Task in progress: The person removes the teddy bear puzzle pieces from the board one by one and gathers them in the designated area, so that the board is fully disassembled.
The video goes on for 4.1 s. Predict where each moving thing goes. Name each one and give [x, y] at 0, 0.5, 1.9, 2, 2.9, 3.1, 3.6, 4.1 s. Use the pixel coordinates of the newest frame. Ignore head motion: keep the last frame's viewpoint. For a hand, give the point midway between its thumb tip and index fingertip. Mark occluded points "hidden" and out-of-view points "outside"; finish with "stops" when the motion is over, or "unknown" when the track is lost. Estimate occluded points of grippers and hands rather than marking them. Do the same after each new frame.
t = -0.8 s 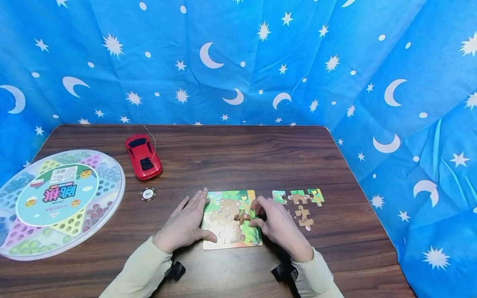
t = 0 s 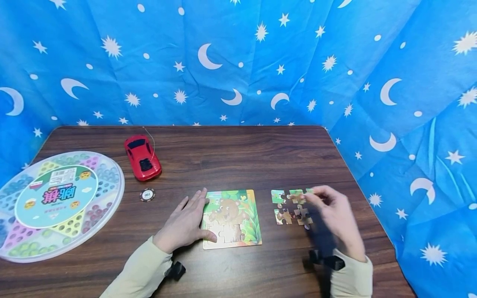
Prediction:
green and brown puzzle edge piece: [301, 198] [324, 214] stops
right hand: [307, 195] [332, 209] [330, 210] [330, 210] [331, 204] [326, 194] [237, 221] [222, 232]

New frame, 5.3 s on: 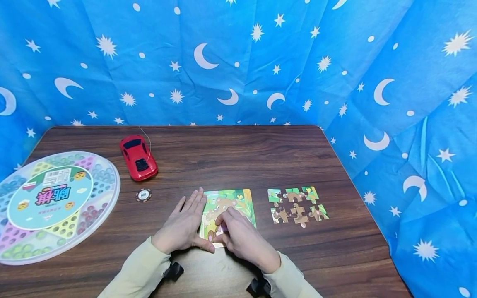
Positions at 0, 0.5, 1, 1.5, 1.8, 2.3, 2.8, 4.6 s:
yellow-green and brown puzzle corner piece: [212, 233] [213, 235] [239, 216] [286, 233] [285, 235] [285, 237] [285, 237] [287, 233]
right hand: [218, 232] [219, 236] [243, 219] [290, 227] [291, 230] [291, 233] [290, 232] [236, 231]

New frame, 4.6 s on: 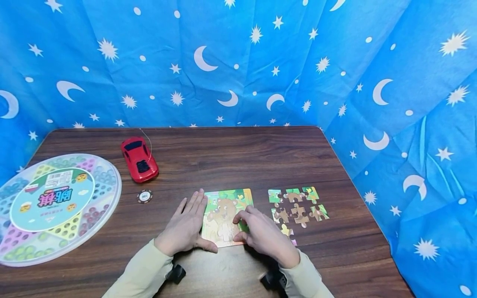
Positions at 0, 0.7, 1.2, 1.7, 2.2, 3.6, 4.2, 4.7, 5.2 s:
pink and brown puzzle edge piece: [229, 233] [229, 233] [229, 233] [230, 233] [230, 233] [230, 235] [274, 217] [309, 237] [309, 236]
right hand: [237, 231] [237, 230] [237, 229] [237, 229] [238, 229] [237, 231] [283, 215] [317, 230] [318, 229]

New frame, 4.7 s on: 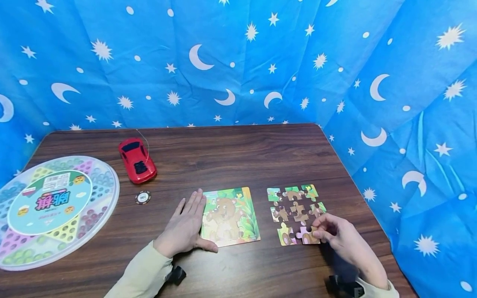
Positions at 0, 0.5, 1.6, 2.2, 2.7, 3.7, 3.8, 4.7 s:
right hand: [316, 229] [317, 227] [314, 228] [315, 227] [308, 220] [247, 223] [248, 225] [250, 226]

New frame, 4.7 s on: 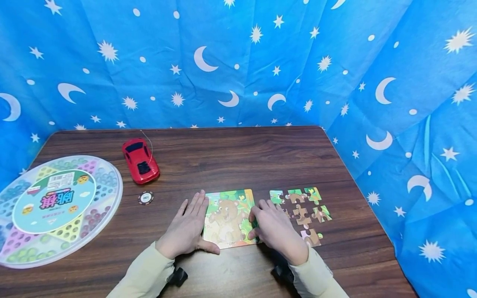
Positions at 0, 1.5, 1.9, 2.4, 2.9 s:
green leafy puzzle corner piece: [248, 229] [249, 229] [250, 230] [300, 220] [337, 238]
right hand: [253, 228] [255, 228] [255, 231] [304, 220] [340, 234]

